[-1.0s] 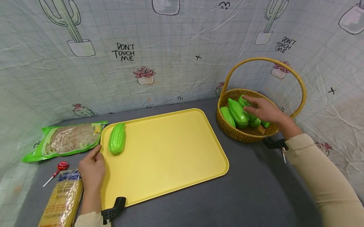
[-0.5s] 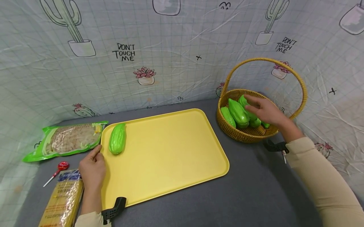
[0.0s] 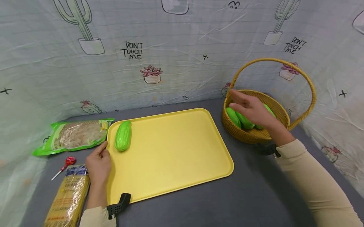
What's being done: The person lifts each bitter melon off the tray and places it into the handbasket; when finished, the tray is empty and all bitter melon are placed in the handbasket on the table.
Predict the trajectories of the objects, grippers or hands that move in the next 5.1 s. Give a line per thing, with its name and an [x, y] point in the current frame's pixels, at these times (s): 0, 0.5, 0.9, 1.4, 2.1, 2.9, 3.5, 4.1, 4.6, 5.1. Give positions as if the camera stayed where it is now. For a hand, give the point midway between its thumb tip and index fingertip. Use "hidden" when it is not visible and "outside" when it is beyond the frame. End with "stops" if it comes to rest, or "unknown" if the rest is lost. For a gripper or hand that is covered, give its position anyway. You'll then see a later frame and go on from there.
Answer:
green bitter melon: [123, 136] [123, 136] [123, 136] [123, 136] [122, 135] [121, 136] [122, 138] [135, 138] [153, 134] [186, 121]
right hand: [229, 98] [182, 106] [143, 122] [122, 126] [116, 129] [114, 129] [116, 132] [130, 134] [151, 130] [185, 117]

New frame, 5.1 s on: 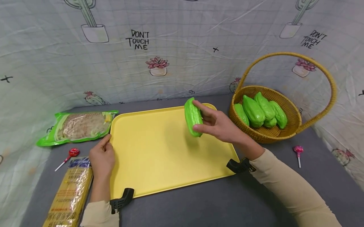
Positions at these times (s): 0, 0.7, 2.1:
green bitter melon: [193, 117] [231, 110] [251, 109]
right hand: [193, 114] [232, 106] [246, 106]

